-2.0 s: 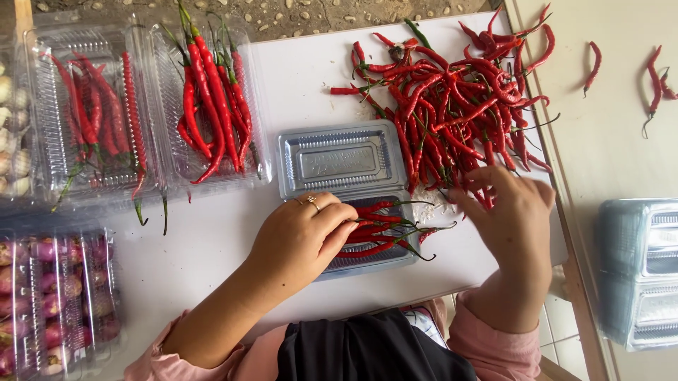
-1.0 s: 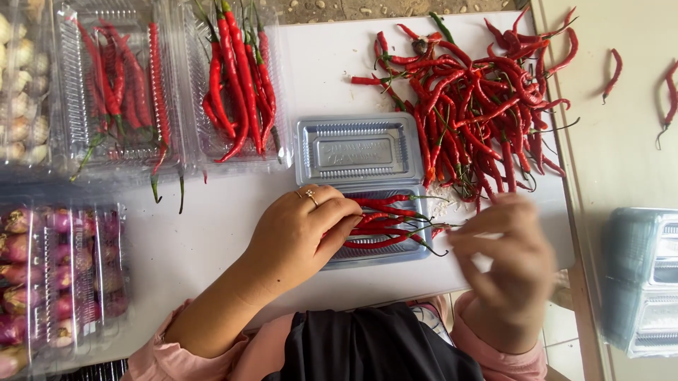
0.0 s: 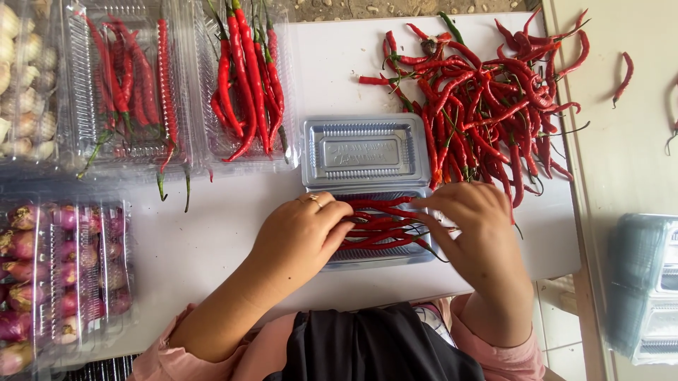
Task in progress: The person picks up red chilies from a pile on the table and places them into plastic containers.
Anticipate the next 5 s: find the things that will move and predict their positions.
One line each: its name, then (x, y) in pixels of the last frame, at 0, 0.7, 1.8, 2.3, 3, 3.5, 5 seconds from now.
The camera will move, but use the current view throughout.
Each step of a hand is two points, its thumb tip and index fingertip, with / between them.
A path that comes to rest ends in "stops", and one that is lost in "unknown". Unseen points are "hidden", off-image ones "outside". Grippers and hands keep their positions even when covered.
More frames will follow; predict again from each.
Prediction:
clear plastic clamshell container: (368, 195) (361, 208) (370, 215) (369, 215) (370, 214) (371, 215) (374, 229)
stack of open plastic containers: (367, 187) (362, 201) (370, 209) stops
bunch of red chilies: (379, 222) (367, 254) stops
left hand: (350, 224)/(347, 213) (308, 220)/(294, 184) (313, 238)/(300, 192) (313, 238)/(300, 193) (314, 240)/(300, 194) (314, 240)/(302, 195) (313, 248)/(305, 217)
right hand: (418, 216)/(412, 204) (436, 202)/(440, 175) (434, 211)/(436, 177) (438, 209)/(435, 176) (435, 217)/(439, 178) (441, 184)/(452, 147) (462, 192)/(469, 169)

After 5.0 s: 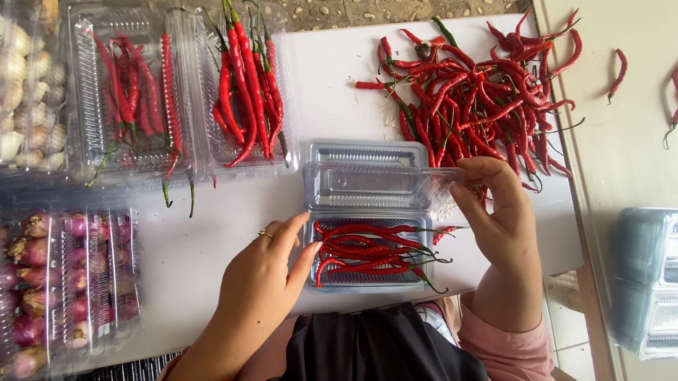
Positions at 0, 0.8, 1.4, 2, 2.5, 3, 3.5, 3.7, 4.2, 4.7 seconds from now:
clear plastic clamshell container: (373, 228) (373, 245) (372, 244) (370, 242) (371, 241) (371, 242) (372, 244) (371, 239) (374, 243) (369, 239)
left hand: (314, 248)/(305, 218) (323, 251)/(324, 218) (326, 255)/(328, 214) (317, 237)/(310, 234) (298, 237)/(318, 237) (303, 240)/(319, 243) (326, 235)/(339, 232) (314, 238)/(325, 235) (322, 234)/(313, 222) (315, 232)/(318, 223)
right hand: (457, 189)/(463, 166) (438, 261)/(440, 248) (437, 256)/(439, 244) (430, 258)/(431, 247) (438, 246)/(438, 237) (425, 266)/(422, 230) (424, 240)/(425, 212) (432, 244)/(437, 187) (420, 243)/(408, 227) (421, 229)/(409, 224)

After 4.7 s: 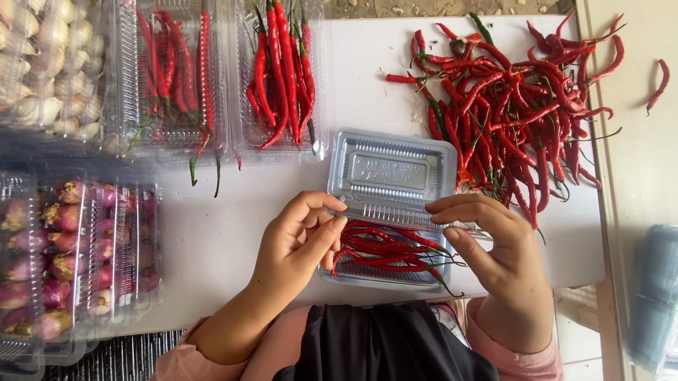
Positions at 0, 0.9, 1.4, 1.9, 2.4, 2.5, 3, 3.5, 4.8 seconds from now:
clear plastic clamshell container: (392, 235) (394, 239) (394, 236) (394, 238) (393, 243) (393, 243) (388, 245) (390, 248) (383, 254)
bunch of red chilies: (386, 248) (386, 248) (386, 248) (386, 248) (386, 248) (386, 248) (386, 248) (388, 245) (372, 248)
left hand: (339, 224)/(343, 215) (345, 231)/(362, 234) (373, 229)/(393, 227) (382, 227)/(379, 226) (379, 287)/(378, 279) (380, 311)/(374, 282) (373, 274)/(370, 194) (378, 283)/(367, 187) (372, 276)/(344, 180)
right hand: (448, 230)/(435, 223) (441, 232)/(435, 215) (442, 225)/(437, 208) (433, 236)/(433, 210) (464, 203)/(461, 189) (427, 241)/(429, 212) (412, 261)/(416, 207) (408, 272)/(419, 220) (370, 245)/(390, 216)

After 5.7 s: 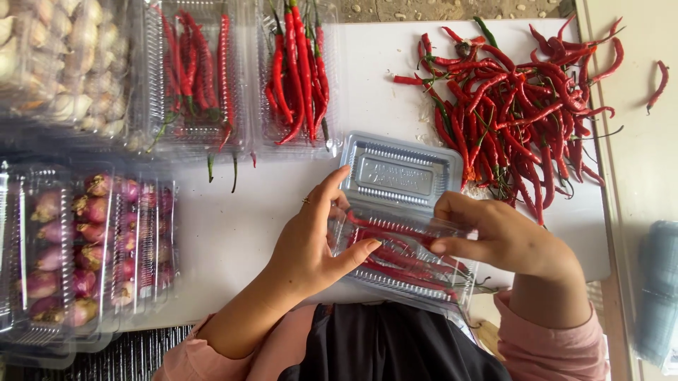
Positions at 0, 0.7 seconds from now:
clear plastic clamshell container: (403, 254) (390, 159)
bunch of red chilies: (400, 255) (369, 182)
left hand: (374, 245)/(346, 173) (357, 235)/(310, 189)
right hand: (434, 249)/(447, 235) (458, 229)/(421, 144)

